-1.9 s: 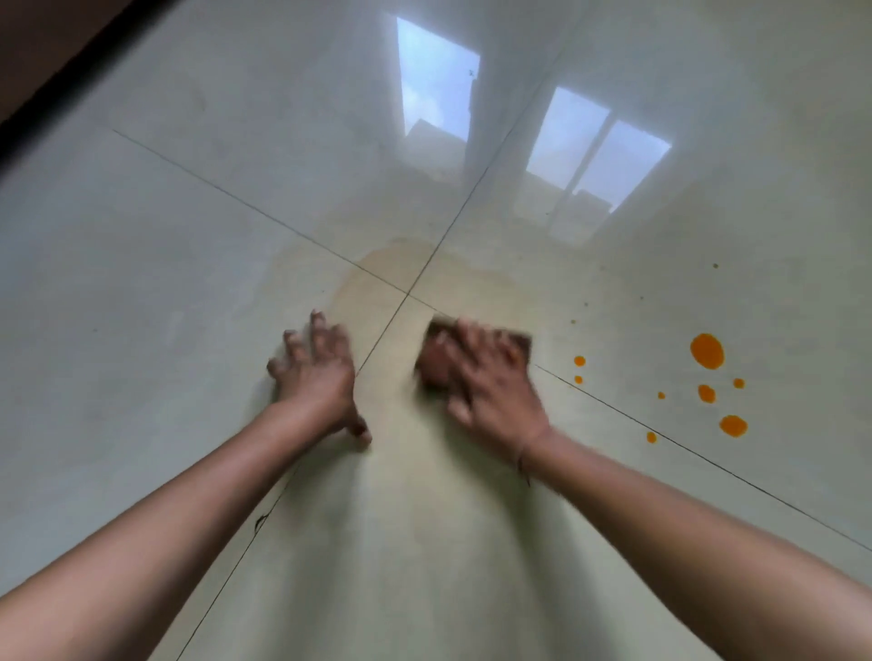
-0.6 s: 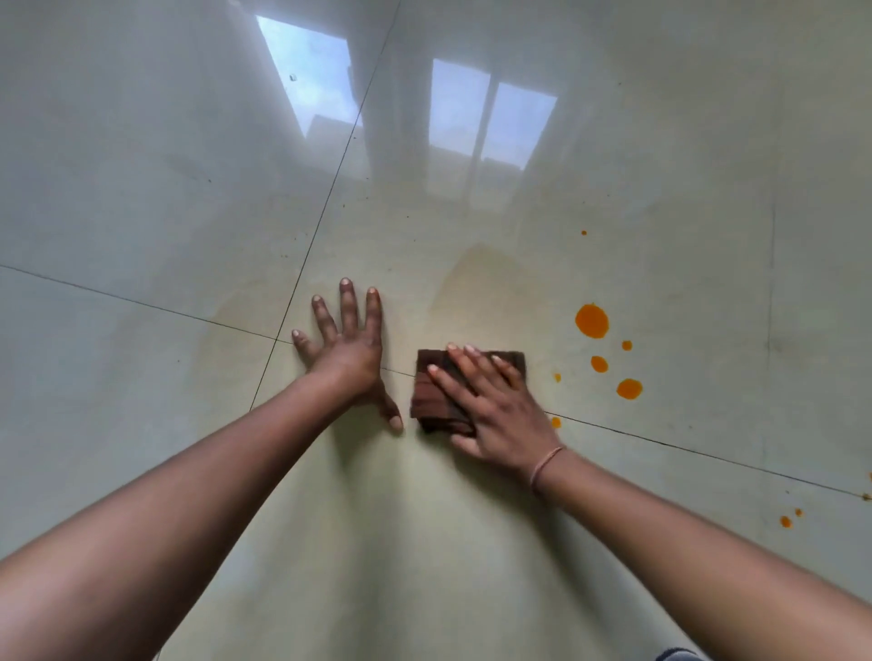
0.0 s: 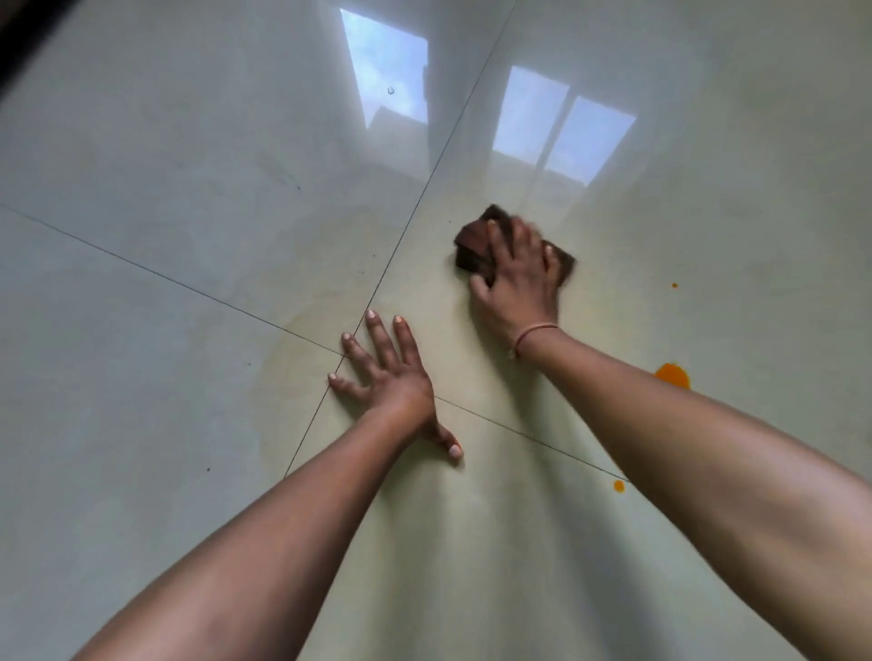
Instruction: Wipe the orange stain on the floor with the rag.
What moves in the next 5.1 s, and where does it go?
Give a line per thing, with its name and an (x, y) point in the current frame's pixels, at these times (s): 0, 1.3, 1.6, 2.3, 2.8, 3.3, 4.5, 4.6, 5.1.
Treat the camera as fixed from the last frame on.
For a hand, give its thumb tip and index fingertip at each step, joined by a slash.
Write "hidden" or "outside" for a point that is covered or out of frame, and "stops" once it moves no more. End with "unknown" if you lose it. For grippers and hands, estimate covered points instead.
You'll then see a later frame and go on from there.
brown checkered rag: (511, 253) (514, 360) (543, 383) (639, 452) (598, 445) (665, 446) (718, 319) (695, 252) (640, 420)
left hand: (472, 454)/(386, 317) (470, 455)/(386, 317) (468, 456)/(397, 317) (530, 478)/(538, 324) (517, 459)/(536, 320) (522, 468)/(537, 321) (553, 395)/(556, 245) (547, 393)/(555, 246) (533, 387)/(558, 252)
right hand: (474, 280)/(493, 226) (496, 395)/(487, 331) (511, 416)/(521, 352) (589, 473)/(625, 415) (562, 482)/(573, 409) (633, 470)/(646, 401) (678, 339)/(701, 282) (649, 276)/(680, 229) (603, 456)/(617, 384)

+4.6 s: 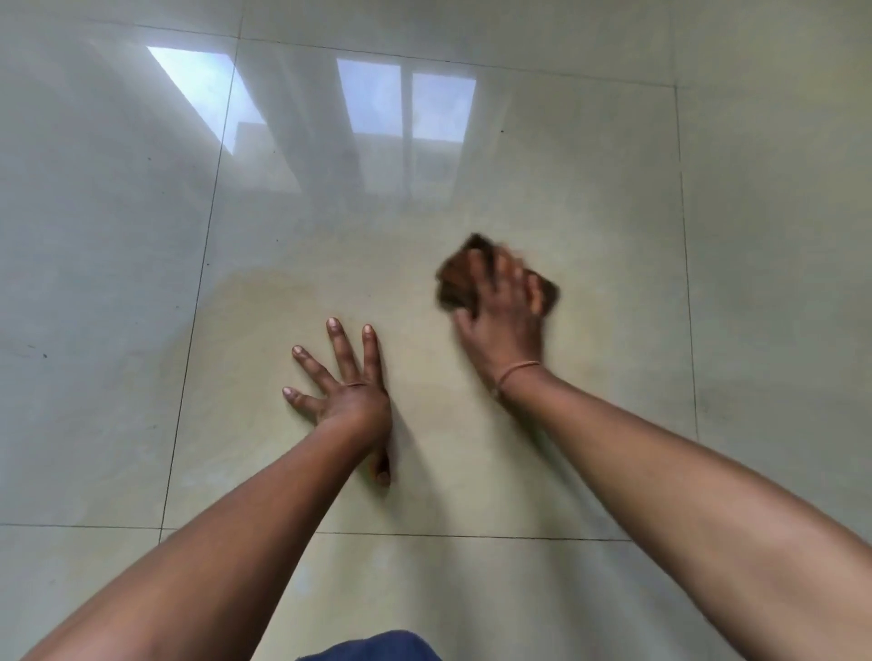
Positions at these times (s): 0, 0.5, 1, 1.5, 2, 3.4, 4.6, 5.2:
brown checkered rag: (495, 281) (487, 471) (659, 550) (689, 596) outside (807, 455) (565, 447) (579, 562)
left hand: (390, 480)/(353, 325) (381, 473)/(363, 325) (526, 537)/(562, 405) (574, 570)/(603, 420) (573, 575)/(653, 444) (603, 589)/(657, 436) (452, 567)/(438, 420) (447, 564)/(456, 423)
right hand: (460, 318)/(476, 260) (462, 521)/(457, 442) (617, 563)/(645, 503) (644, 597)/(690, 552) outside/(670, 617) (762, 458)/(806, 428) (523, 465)/(552, 411) (559, 596)/(554, 522)

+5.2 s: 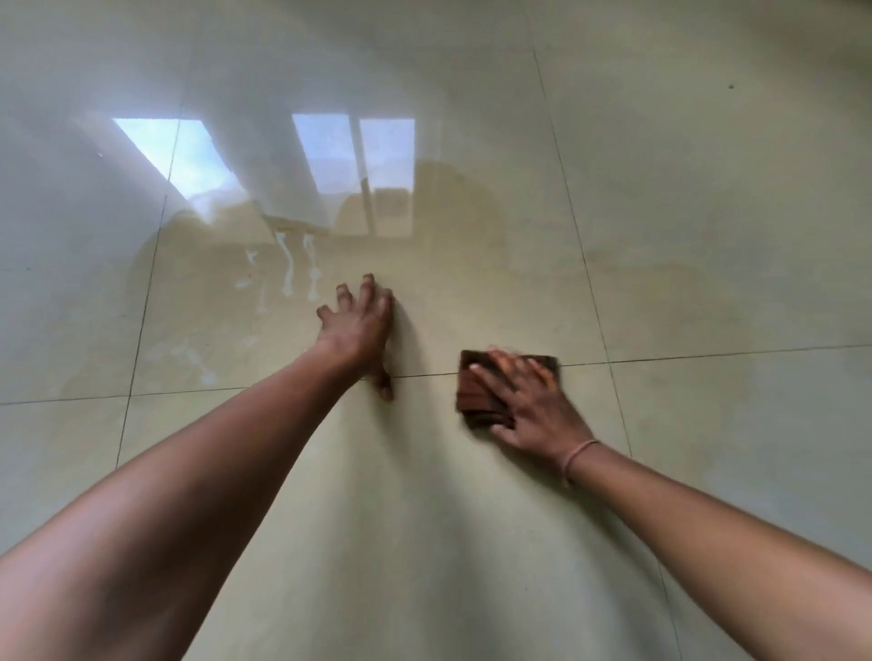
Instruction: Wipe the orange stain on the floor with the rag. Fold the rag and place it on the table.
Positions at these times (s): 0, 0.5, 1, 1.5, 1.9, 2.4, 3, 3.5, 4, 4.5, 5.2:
brown checkered rag: (504, 388) (674, 418) (669, 468) (763, 448) (756, 396) (744, 348) (777, 547) hidden hidden hidden hidden
left hand: (388, 400)/(384, 286) (543, 440)/(594, 347) (560, 451)/(610, 348) (561, 456)/(609, 350) (569, 454)/(619, 341) (572, 453)/(622, 335) (698, 511)/(650, 449) unknown
right hand: (492, 422)/(479, 361) (636, 428)/(673, 391) (645, 492)/(653, 431) (725, 449)/(762, 421) (718, 400)/(753, 370) (706, 353)/(741, 325) (783, 506)/(748, 499) unknown

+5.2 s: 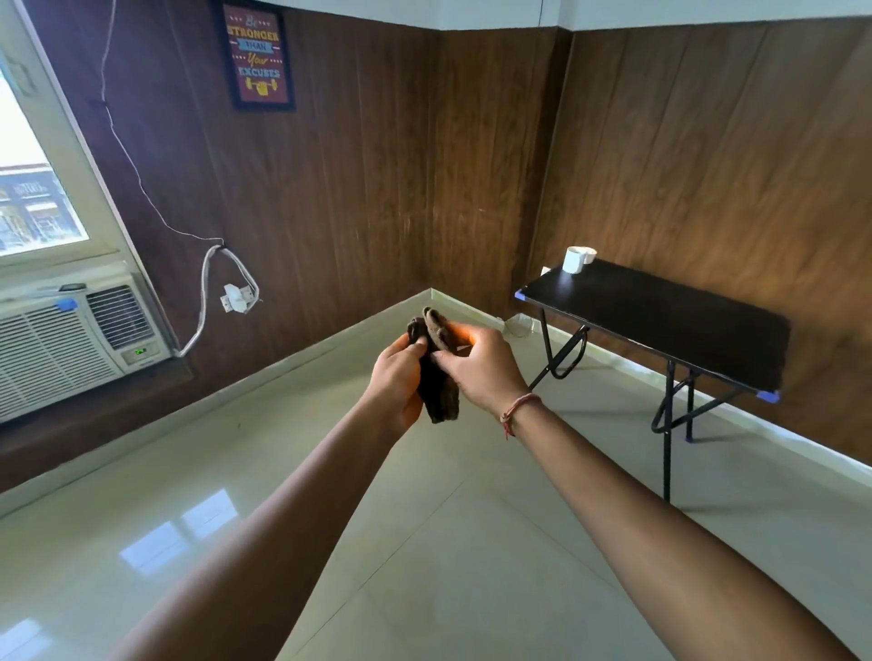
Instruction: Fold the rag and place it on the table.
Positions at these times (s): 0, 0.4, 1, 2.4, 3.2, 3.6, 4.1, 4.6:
brown checkered rag: (435, 365) (428, 365) (410, 356) (472, 339) (674, 325) (713, 329) (731, 342) (729, 362)
left hand: (423, 345)/(442, 333) (409, 337)/(427, 327) (400, 324)/(411, 323) (456, 321)/(451, 302) (660, 320)/(668, 303) (696, 325)/(707, 316) (715, 335)/(727, 329) (711, 361)/(720, 351)
right hand: (433, 350)/(432, 323) (443, 344)/(438, 338) (450, 324)/(461, 316) (490, 330)/(488, 312) (689, 326)/(686, 311) (726, 333)/(723, 321) (745, 346)/(748, 341) (739, 370)/(740, 361)

